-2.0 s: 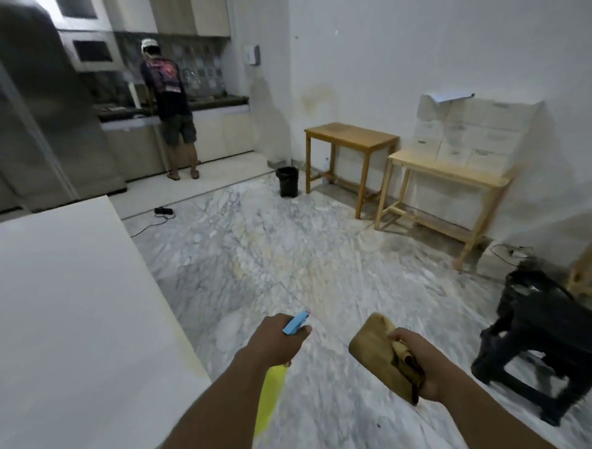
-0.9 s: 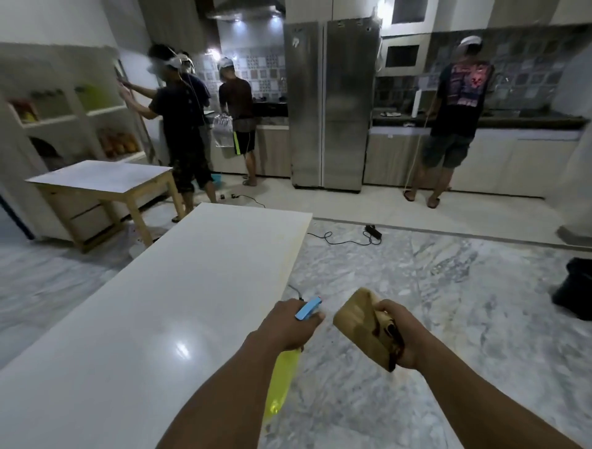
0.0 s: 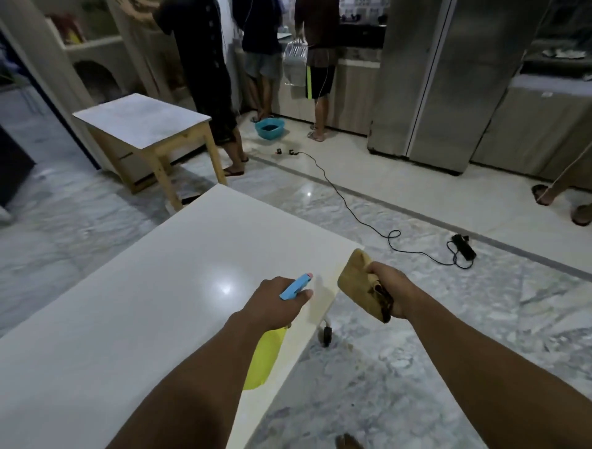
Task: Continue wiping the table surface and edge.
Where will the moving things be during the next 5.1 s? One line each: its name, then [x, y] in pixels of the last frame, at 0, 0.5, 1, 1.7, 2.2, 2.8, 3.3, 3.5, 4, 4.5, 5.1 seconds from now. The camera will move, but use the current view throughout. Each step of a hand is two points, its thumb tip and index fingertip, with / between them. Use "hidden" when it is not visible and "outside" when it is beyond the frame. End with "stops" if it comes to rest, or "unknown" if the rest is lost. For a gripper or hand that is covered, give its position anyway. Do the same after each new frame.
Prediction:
yellow spray bottle with blue trigger head: [269, 344] [298, 294] [270, 333] outside outside hidden hidden hidden hidden hidden outside
folded tan cleaning cloth: [363, 285] [339, 238] [330, 259] [243, 411] outside outside outside outside hidden hidden outside
left hand: [308, 289]/[292, 306] [321, 251]/[307, 265] [291, 280]/[282, 293] outside outside outside unknown
right hand: [366, 270]/[364, 279] [346, 245]/[342, 236] [326, 272]/[323, 265] [234, 442]/[236, 412] outside outside outside unknown

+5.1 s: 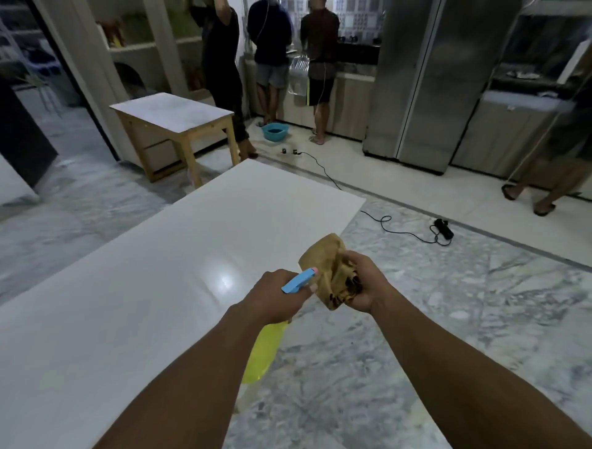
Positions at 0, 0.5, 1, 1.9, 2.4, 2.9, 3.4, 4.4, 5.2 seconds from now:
yellow spray bottle with blue trigger head: [267, 339] [298, 232] [326, 203] [309, 218] [249, 282] [197, 338] outside outside outside
folded tan cleaning cloth: [329, 268] [345, 194] [365, 180] [352, 200] [314, 248] [265, 307] [202, 388] outside outside
left hand: [315, 285]/[294, 301] [333, 196]/[322, 207] [345, 177]/[334, 186] [327, 193]/[320, 203] [276, 244]/[272, 252] [236, 289]/[230, 299] [119, 415]/[110, 430] outside outside
right hand: [337, 255]/[323, 265] [354, 186]/[341, 192] [369, 168]/[362, 178] [345, 205]/[351, 200] [305, 256]/[315, 246] [252, 315]/[266, 304] [187, 405]/[208, 383] outside outside

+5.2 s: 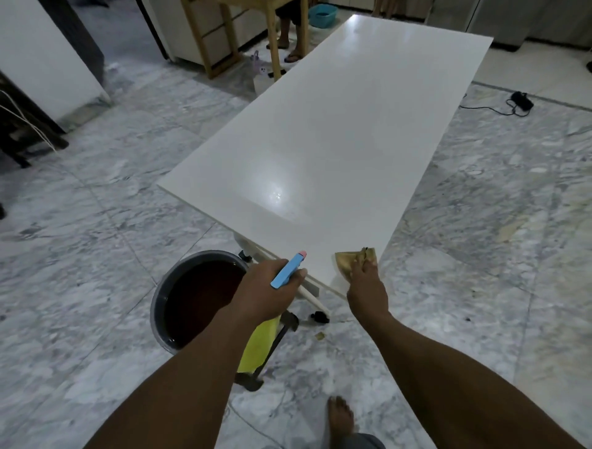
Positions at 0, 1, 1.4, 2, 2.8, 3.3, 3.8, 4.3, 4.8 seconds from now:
yellow spray bottle with blue trigger head: [262, 333] [80, 313] [59, 271] [7, 199] [44, 114] [151, 64] [224, 77] [223, 102] [224, 109]
folded tan cleaning cloth: [355, 263] [222, 295] [193, 230] [135, 185] [128, 128] [210, 93] [232, 113] [207, 145] [228, 153]
left hand: [301, 267]/[286, 285] [137, 255]/[133, 267] [103, 213]/[96, 228] [42, 158]/[39, 170] [80, 86]/[65, 92] [180, 40]/[173, 50] [245, 63]/[248, 74] [237, 97]/[247, 104] [235, 103]/[249, 113]
right hand: [364, 283]/[360, 255] [233, 274]/[217, 283] [203, 220]/[195, 223] [136, 169]/[140, 179] [130, 119]/[136, 120] [221, 86]/[209, 89] [237, 104]/[239, 114] [223, 139]/[214, 142] [217, 137]/[230, 154]

